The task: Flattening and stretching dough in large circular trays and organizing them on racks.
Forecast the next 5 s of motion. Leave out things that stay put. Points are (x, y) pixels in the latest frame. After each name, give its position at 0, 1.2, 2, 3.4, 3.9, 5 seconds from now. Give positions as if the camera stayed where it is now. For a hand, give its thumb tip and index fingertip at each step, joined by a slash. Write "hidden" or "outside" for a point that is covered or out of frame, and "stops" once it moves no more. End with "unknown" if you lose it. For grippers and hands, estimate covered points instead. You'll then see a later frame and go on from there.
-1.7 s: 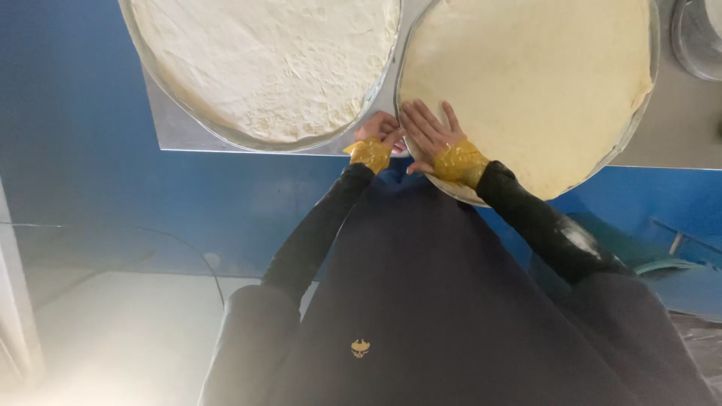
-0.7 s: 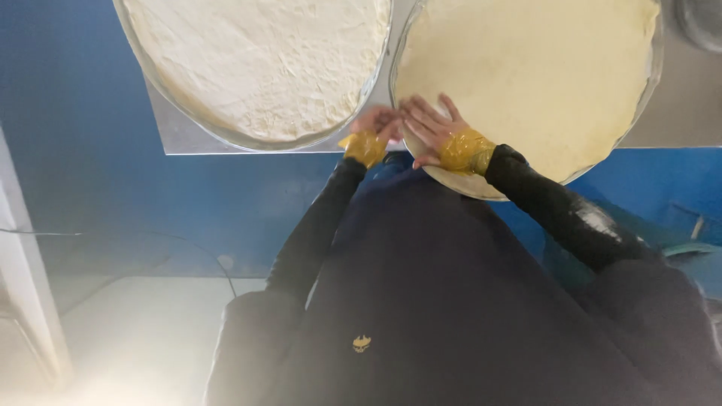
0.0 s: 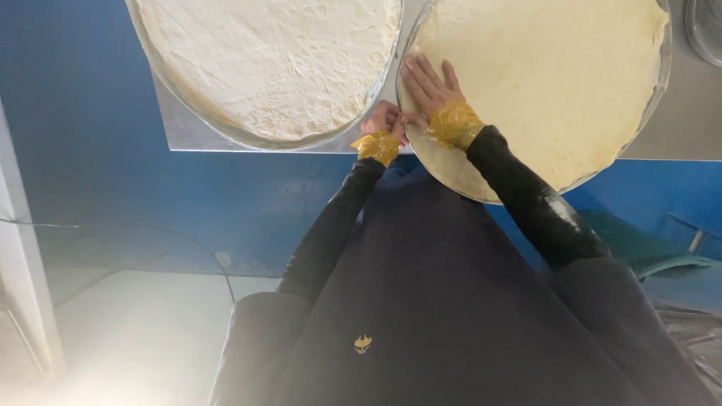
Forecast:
large round tray of yellowish dough: (534, 74) (546, 67) (543, 76) (535, 67) (530, 65) (540, 58)
right hand: (404, 122)/(407, 67) (403, 115)/(415, 55) (409, 159)/(411, 105) (403, 132)/(400, 80) (392, 88)/(408, 33) (407, 124)/(405, 73)

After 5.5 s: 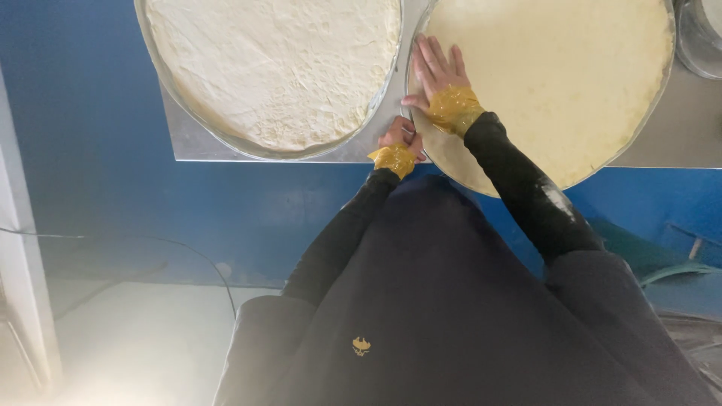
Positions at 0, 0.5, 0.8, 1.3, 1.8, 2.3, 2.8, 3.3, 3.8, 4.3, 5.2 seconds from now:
large round tray of yellowish dough: (540, 68) (546, 69) (543, 68) (540, 68) (545, 64) (541, 69) (542, 74) (536, 74) (542, 67) (552, 76) (554, 99)
left hand: (421, 135)/(414, 130) (415, 128)/(410, 119) (415, 117)/(411, 113) (415, 118)/(409, 113) (417, 118)/(413, 115) (414, 117)/(410, 114) (414, 118)/(410, 115) (410, 119)/(409, 113) (414, 121)/(413, 116) (430, 152)/(425, 150) (458, 161)/(453, 140)
right hand: (401, 103)/(418, 44) (423, 159)/(423, 106) (413, 147)/(417, 89) (413, 122)/(418, 67) (414, 98)/(422, 39) (425, 179)/(421, 126) (411, 153)/(411, 94) (411, 138)/(412, 80) (413, 108)/(423, 48) (413, 117)/(433, 52) (454, 90)/(448, 92)

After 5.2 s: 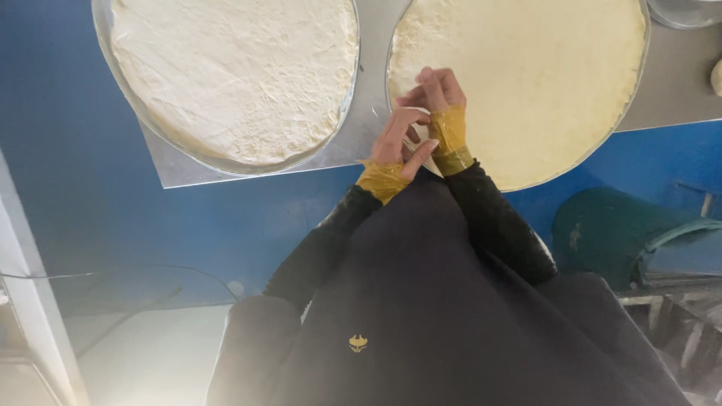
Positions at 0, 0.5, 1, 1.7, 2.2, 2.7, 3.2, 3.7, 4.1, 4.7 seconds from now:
large round tray of yellowish dough: (519, 68) (519, 68) (519, 68) (527, 63) (531, 61) (521, 69) (519, 64) (515, 57) (509, 60) (506, 59)
left hand: (436, 145)/(428, 125) (451, 143)/(430, 115) (410, 106)/(396, 96) (397, 89)/(395, 90) (402, 98)/(400, 95) (401, 121)/(395, 118) (400, 123)/(396, 121) (404, 131)/(397, 124) (395, 124)/(389, 122) (397, 130)/(391, 127)
right hand: (424, 76)/(420, 79) (428, 93)/(421, 65) (435, 123)/(446, 135) (399, 93)/(407, 39) (397, 86)/(419, 26) (400, 150)/(399, 97) (395, 125)/(396, 70) (382, 115)/(391, 57) (391, 138)/(384, 88) (374, 106)/(384, 44)

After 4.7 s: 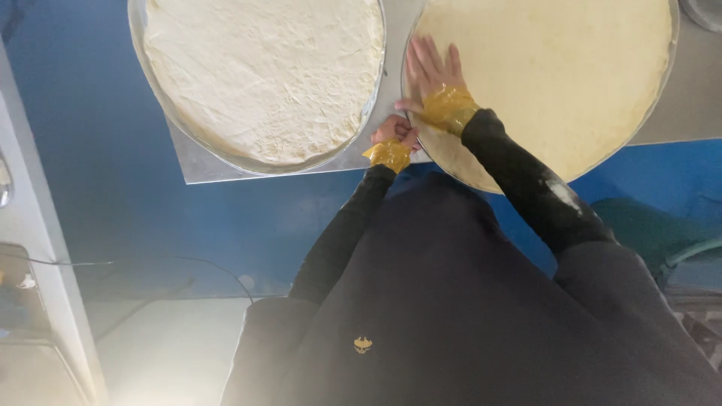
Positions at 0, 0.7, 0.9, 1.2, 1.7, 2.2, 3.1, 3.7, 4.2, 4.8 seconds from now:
right hand: (396, 107)/(411, 45) (409, 157)/(408, 98) (405, 140)/(406, 82) (399, 116)/(407, 60) (393, 79)/(423, 13) (418, 155)/(416, 98) (388, 116)/(409, 49) (394, 105)/(414, 45) (394, 67)/(430, 3) (395, 100)/(418, 37)

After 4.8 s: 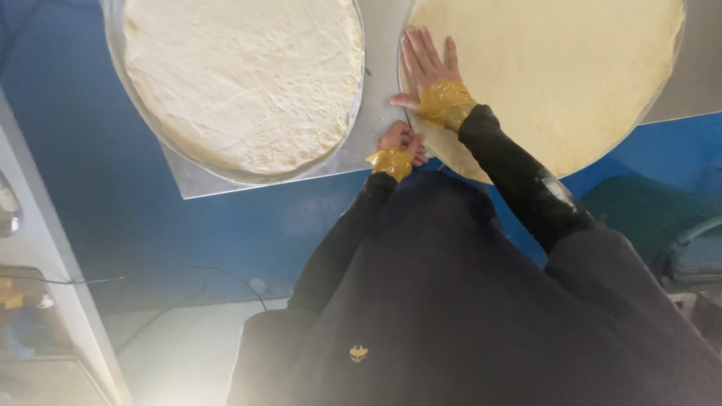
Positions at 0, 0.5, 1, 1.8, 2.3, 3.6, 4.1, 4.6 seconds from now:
large round tray of yellowish dough: (539, 50) (543, 53) (548, 60) (572, 60) (568, 57) (556, 58) (608, 33) (711, 39)
left hand: (422, 135)/(414, 136) (421, 138)/(413, 142) (425, 142)/(417, 146) (570, 120)/(563, 46) (610, 141)/(608, 55) (571, 77)/(535, 15) (596, 52)/outside (551, 107)/(525, 84)
right hand: (391, 104)/(408, 40) (394, 49)/outside (432, 7)/outside (673, 139)/(693, 119) (651, 138)/(668, 114) (640, 133)/(649, 128) (658, 129)/(635, 128) outside

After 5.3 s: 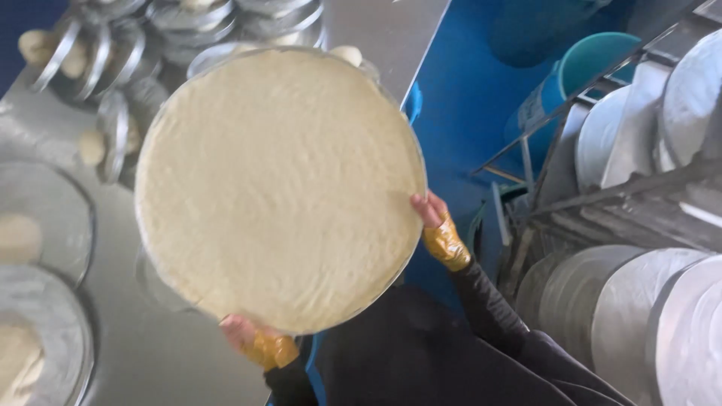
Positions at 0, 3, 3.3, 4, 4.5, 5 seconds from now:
left hand: (228, 322)/(239, 308) (371, 242)/(364, 236) (388, 228)/(380, 223) (306, 190)/(296, 199) outside outside

